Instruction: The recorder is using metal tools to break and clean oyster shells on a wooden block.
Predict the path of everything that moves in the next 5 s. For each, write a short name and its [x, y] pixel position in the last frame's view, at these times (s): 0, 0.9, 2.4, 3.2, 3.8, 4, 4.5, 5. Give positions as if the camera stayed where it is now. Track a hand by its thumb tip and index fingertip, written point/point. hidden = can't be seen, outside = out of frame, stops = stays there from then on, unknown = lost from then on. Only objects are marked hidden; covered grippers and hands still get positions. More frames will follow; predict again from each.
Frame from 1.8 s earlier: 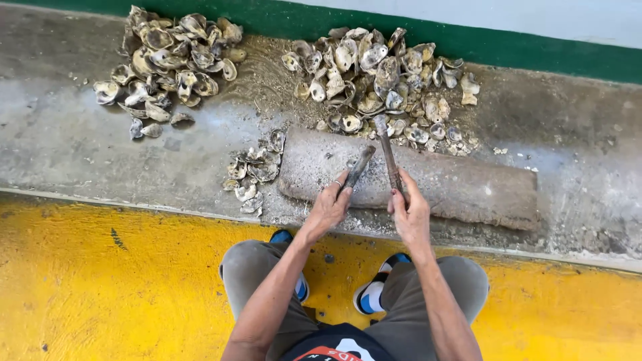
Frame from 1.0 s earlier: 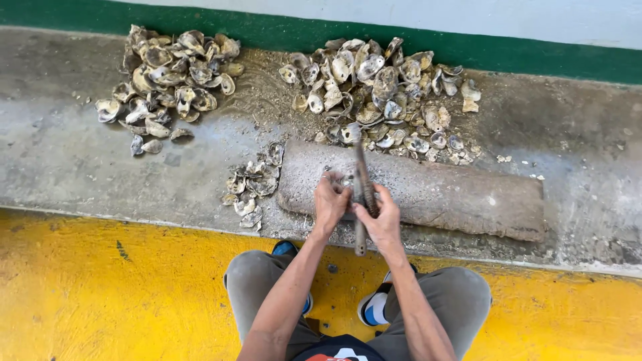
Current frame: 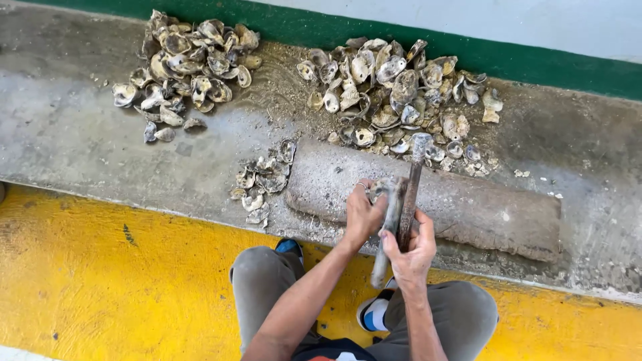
rusty metal hammer rod: [412, 191] [415, 179] [417, 180] [420, 182] [415, 187] [398, 184] [384, 184] [376, 181]
gray metal punch tool: [390, 231] [401, 224] [397, 227] [398, 223] [400, 238] [391, 236] [384, 237] [370, 234]
small gray oyster shell: [377, 192] [315, 154] hidden hidden hidden hidden hidden hidden
round cream and dark oyster shell: [364, 137] [364, 137] [364, 138] [375, 188] [377, 187] [377, 188] [375, 188] [385, 189]
left hand: [382, 195]/[376, 191] [314, 153]/[312, 154] [358, 135]/[360, 137] [366, 194]/[371, 181] [365, 192]/[373, 179] [364, 194]/[375, 181] [363, 189]/[375, 179] [370, 235]/[367, 217]
right hand: [385, 233]/[408, 208] [400, 208]/[405, 200] [394, 210]/[401, 197] [397, 207]/[404, 196] [395, 225]/[409, 206] [385, 221]/[401, 199] [377, 221]/[394, 197] [368, 217]/[382, 196]

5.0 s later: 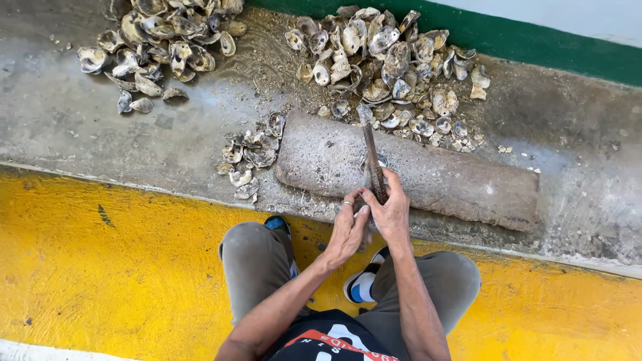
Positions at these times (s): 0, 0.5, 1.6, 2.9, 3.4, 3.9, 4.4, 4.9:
rusty metal hammer rod: [372, 154] [390, 174] [389, 192] [394, 180] stops
gray metal punch tool: [365, 206] [352, 179] [357, 184] [360, 183] [359, 183] [359, 183] [357, 186] [355, 188]
left hand: [366, 207]/[362, 190] [342, 187]/[343, 175] [348, 194]/[348, 176] [350, 195]/[348, 177] [349, 195]/[346, 178] [347, 196]/[346, 178] [345, 198]/[342, 182] [345, 201]/[340, 186]
right hand: [364, 190]/[378, 169] [397, 209]/[407, 181] [399, 220]/[403, 195] [398, 216]/[404, 191] [405, 219]/[409, 194] [408, 219]/[412, 191] [404, 224]/[413, 198] [385, 216]/[394, 199]

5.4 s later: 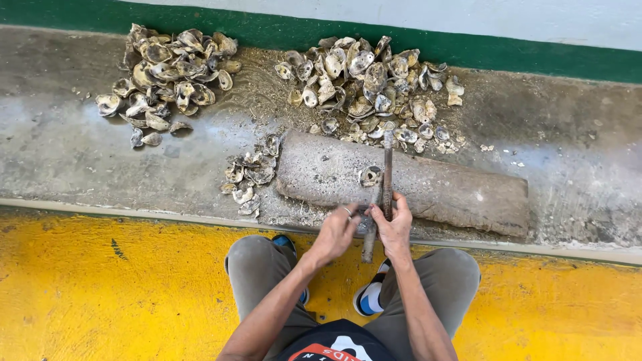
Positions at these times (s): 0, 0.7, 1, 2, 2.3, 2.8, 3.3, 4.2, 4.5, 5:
rusty metal hammer rod: [388, 172] [395, 174] [406, 174] [415, 161] [420, 166] [422, 161] [422, 160] [414, 154] [406, 156] [383, 163]
gray metal punch tool: [372, 221] [375, 229] [382, 230] [407, 213] [408, 206] [409, 203] [408, 204] [403, 201] [397, 202] [385, 207]
round cream and dark oyster shell: [370, 176] [362, 182] [360, 176] [317, 159] [292, 144] [245, 97] hidden hidden hidden hidden
yellowish gray cupped oyster shell: hidden hidden hidden hidden hidden hidden hidden [349, 128] [364, 157] [362, 165]
left hand: [358, 219]/[358, 203] [357, 192]/[359, 170] [360, 190]/[356, 166] [312, 160]/[314, 149] [290, 141]/[287, 133] [239, 94]/[242, 92] [291, 92]/[291, 90] [343, 124]/[340, 126] [356, 155]/[354, 155] [351, 163]/[352, 162]
right hand: [372, 206]/[381, 193] [374, 216]/[384, 196] [382, 216]/[389, 197] [405, 201]/[416, 182] [409, 189]/[415, 181] [410, 187]/[417, 179] [410, 189]/[417, 181] [401, 189]/[413, 174] [394, 191]/[404, 173] [381, 198]/[390, 178]

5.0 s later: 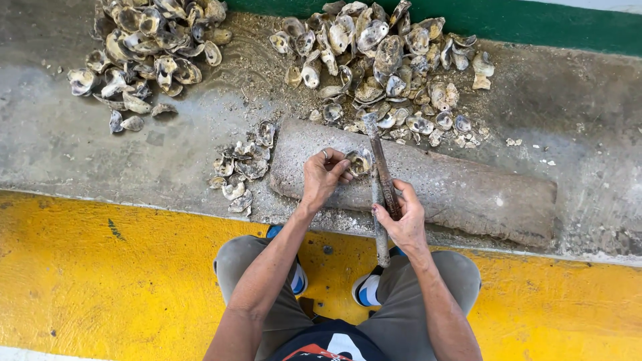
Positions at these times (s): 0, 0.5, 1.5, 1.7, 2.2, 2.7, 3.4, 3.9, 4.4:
rusty metal hammer rod: [381, 165] [380, 168] [369, 168] [373, 181] [391, 163] [383, 183] [378, 186] [372, 186] [389, 184]
gray metal punch tool: [379, 217] [380, 215] [337, 188] [336, 189] [339, 192] [338, 196] [367, 231] [364, 232] [378, 232]
yellowish gray cupped oyster shell: [358, 163] [359, 167] [349, 171] [349, 171] [349, 171] [349, 171] [349, 186] [349, 183] [330, 171]
left hand: [345, 160]/[347, 159] [350, 164]/[349, 162] [327, 205]/[329, 183] [327, 201]/[329, 182] [328, 209]/[331, 183] [326, 211]/[330, 187] [340, 223]/[340, 207] [350, 192]/[354, 168] [332, 168]/[329, 159]
right hand: [376, 206]/[388, 182] [375, 208]/[389, 184] [380, 205]/[386, 180] [385, 215]/[388, 184] [404, 212]/[409, 187] [393, 228]/[396, 204] [362, 224]/[374, 205] [359, 228]/[374, 203] [374, 230]/[391, 205]

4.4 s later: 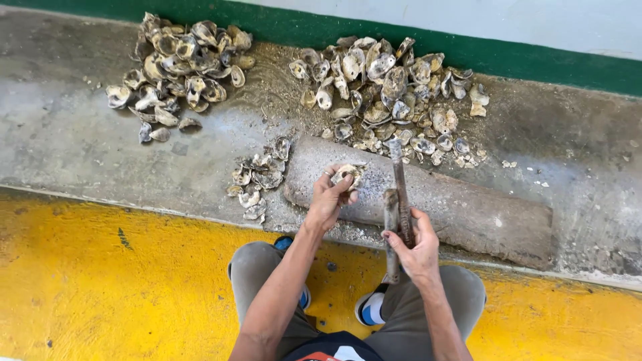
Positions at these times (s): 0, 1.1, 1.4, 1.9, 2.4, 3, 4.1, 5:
rusty metal hammer rod: [401, 191] [414, 183] [412, 185] [411, 185] [404, 185] [399, 188] stops
gray metal punch tool: [391, 235] [407, 221] [406, 221] [405, 222] [401, 224] stops
yellowish gray cupped oyster shell: [348, 178] [351, 148] [354, 145] [357, 153] [340, 149] [342, 155] [342, 145] [339, 161]
left hand: [349, 175]/[347, 167] [346, 162]/[349, 144] [348, 162]/[354, 144] [348, 161]/[351, 147] [327, 158]/[329, 154] [339, 168]/[333, 175] [331, 159]/[332, 155] [328, 161]/[328, 158]
right hand: [387, 233]/[403, 210] [404, 217]/[418, 199] [402, 217]/[416, 198] [401, 218]/[415, 198] [398, 219]/[412, 200] [393, 221]/[407, 200] stops

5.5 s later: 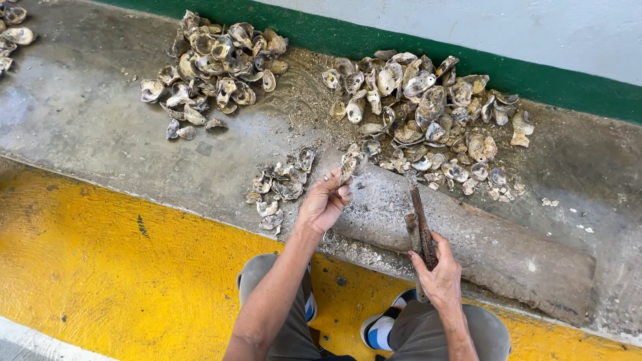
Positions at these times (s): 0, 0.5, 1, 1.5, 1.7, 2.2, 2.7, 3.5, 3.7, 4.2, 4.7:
yellowish gray cupped oyster shell: [350, 164] [355, 166] [347, 145] [349, 145] [357, 144] [383, 147] [352, 145] [224, 58] hidden hidden hidden
white oval oyster shell: [355, 110] [355, 110] [355, 110] [355, 110] [355, 110] [355, 110] [355, 110] [355, 110] [355, 110] [364, 100] [353, 129]
left hand: [338, 173]/[340, 173] [340, 170]/[340, 166] [336, 160]/[335, 155] [339, 160]/[336, 154] [345, 154]/[342, 150] [375, 156]/[375, 154] [347, 153]/[344, 150] [248, 73]/[210, 70] [316, 100]/[321, 93] [351, 117]/[366, 111] [347, 126]/[350, 121]

